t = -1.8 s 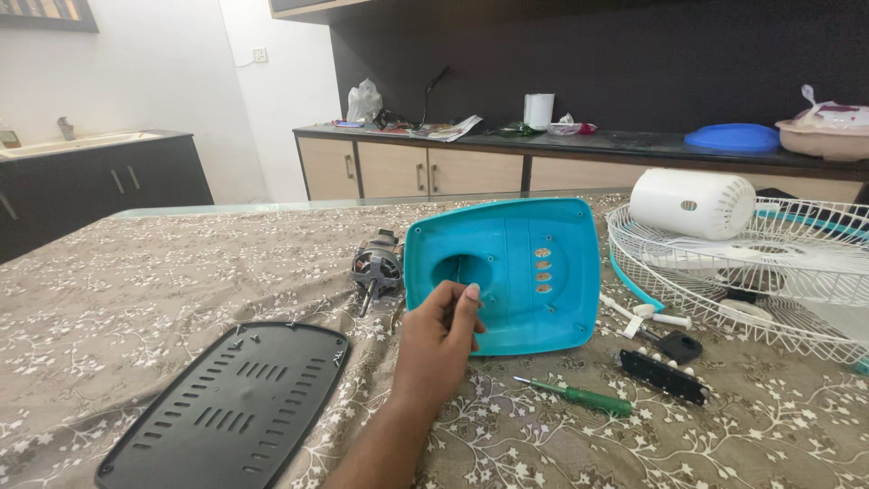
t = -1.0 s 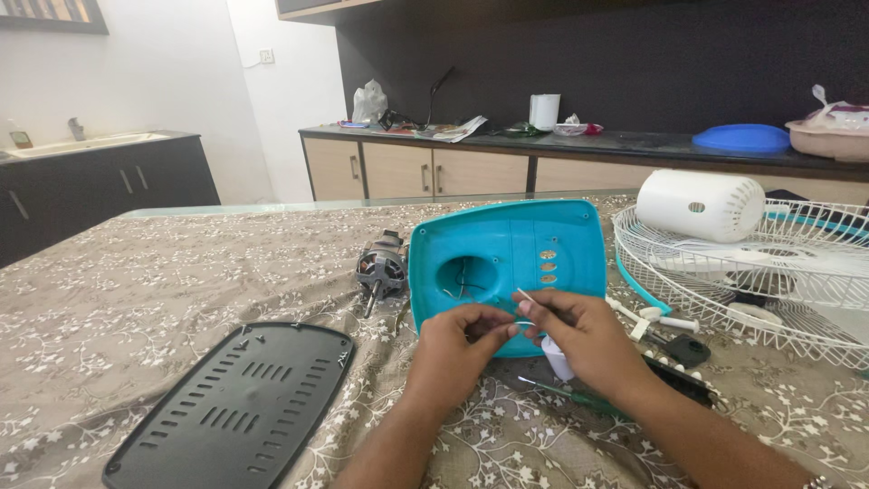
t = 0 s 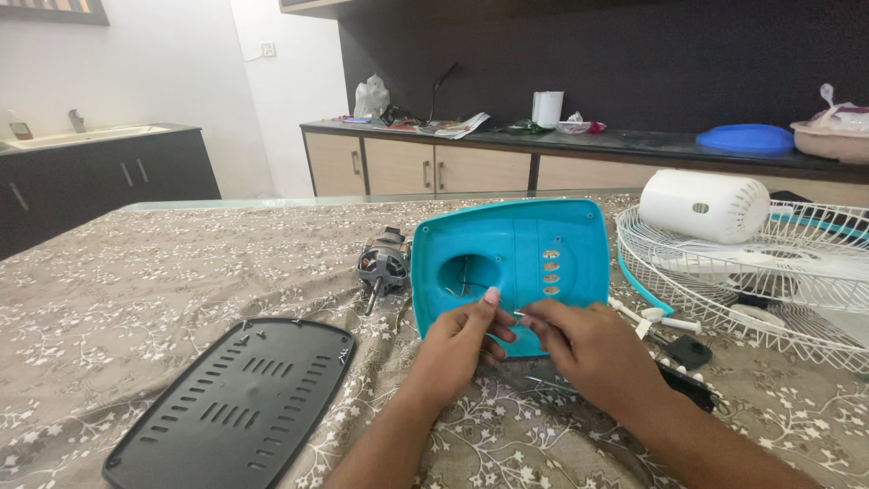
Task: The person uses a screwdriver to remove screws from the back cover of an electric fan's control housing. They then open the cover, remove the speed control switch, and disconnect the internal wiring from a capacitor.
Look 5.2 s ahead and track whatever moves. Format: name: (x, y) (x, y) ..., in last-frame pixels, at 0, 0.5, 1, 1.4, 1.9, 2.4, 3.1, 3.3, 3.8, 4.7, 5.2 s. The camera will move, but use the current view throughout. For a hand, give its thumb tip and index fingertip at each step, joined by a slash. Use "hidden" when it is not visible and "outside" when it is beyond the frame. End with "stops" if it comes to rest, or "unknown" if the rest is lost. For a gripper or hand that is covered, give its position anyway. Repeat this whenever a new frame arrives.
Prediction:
white cylindrical capacitor with wires: (562, 350) (556, 338) (558, 335) (576, 325) (577, 335) (601, 373) (579, 327) (582, 332) (586, 325) (583, 332) (577, 323)
left hand: (489, 294)/(509, 328) (508, 323)/(514, 332) (509, 336)/(509, 328) (515, 320)/(518, 323) (512, 320)/(516, 335) (517, 326)/(515, 319) (518, 318)/(520, 337) (524, 325)/(525, 331) (516, 318)/(516, 325) (510, 318)/(511, 331) (510, 323)/(509, 312)
right hand: (536, 327)/(529, 314) (528, 334)/(525, 319) (529, 333)/(527, 329) (536, 319)/(530, 312) (537, 339)/(534, 322) (541, 322)/(535, 334) (545, 329)/(541, 316) (544, 334)/(539, 319) (540, 329)/(536, 320) (533, 331)/(529, 317) (531, 320)/(526, 319)

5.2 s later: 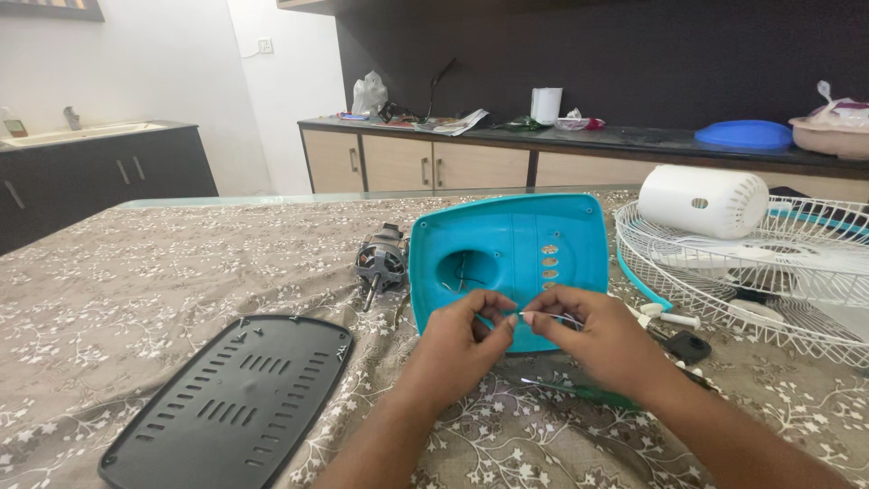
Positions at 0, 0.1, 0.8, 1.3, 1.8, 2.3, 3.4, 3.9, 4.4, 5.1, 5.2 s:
left hand: (510, 323)/(508, 313) (510, 329)/(511, 313) (508, 332)/(511, 328) (505, 336)/(510, 322) (511, 338)/(510, 321) (514, 335)/(505, 329) (512, 330)/(502, 329) (499, 315)/(489, 308) (513, 328)/(515, 317) (503, 314)/(509, 332) (514, 327)/(514, 344)
right hand: (531, 321)/(526, 320) (530, 326)/(528, 320) (529, 333)/(522, 320) (532, 333)/(527, 322) (529, 334)/(527, 326) (532, 331)/(526, 327) (531, 329)/(527, 329) (545, 312)/(542, 305) (535, 335)/(534, 318) (539, 335)/(537, 319) (537, 339)/(536, 325)

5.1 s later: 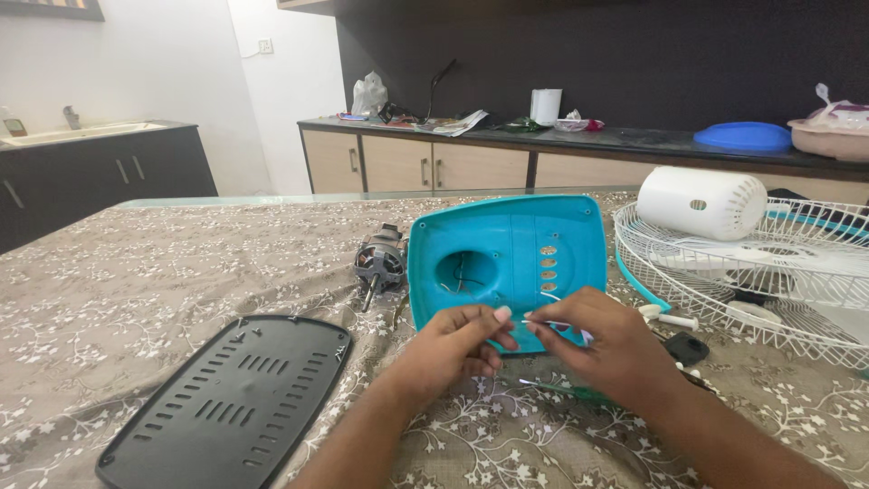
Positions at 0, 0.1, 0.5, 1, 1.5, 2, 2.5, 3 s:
white cylindrical capacitor with wires: (587, 334) (584, 337) (581, 341) (588, 380) (576, 333) (577, 338) stops
left hand: (502, 314)/(508, 332) (513, 326)/(513, 343) (512, 332)/(513, 343) (508, 323)/(506, 317) (505, 331)/(507, 329) stops
right hand: (538, 334)/(536, 318) (536, 339)/(535, 325) (534, 348)/(533, 332) (537, 319)/(533, 332) (527, 331)/(525, 326) (525, 334)/(523, 329) stops

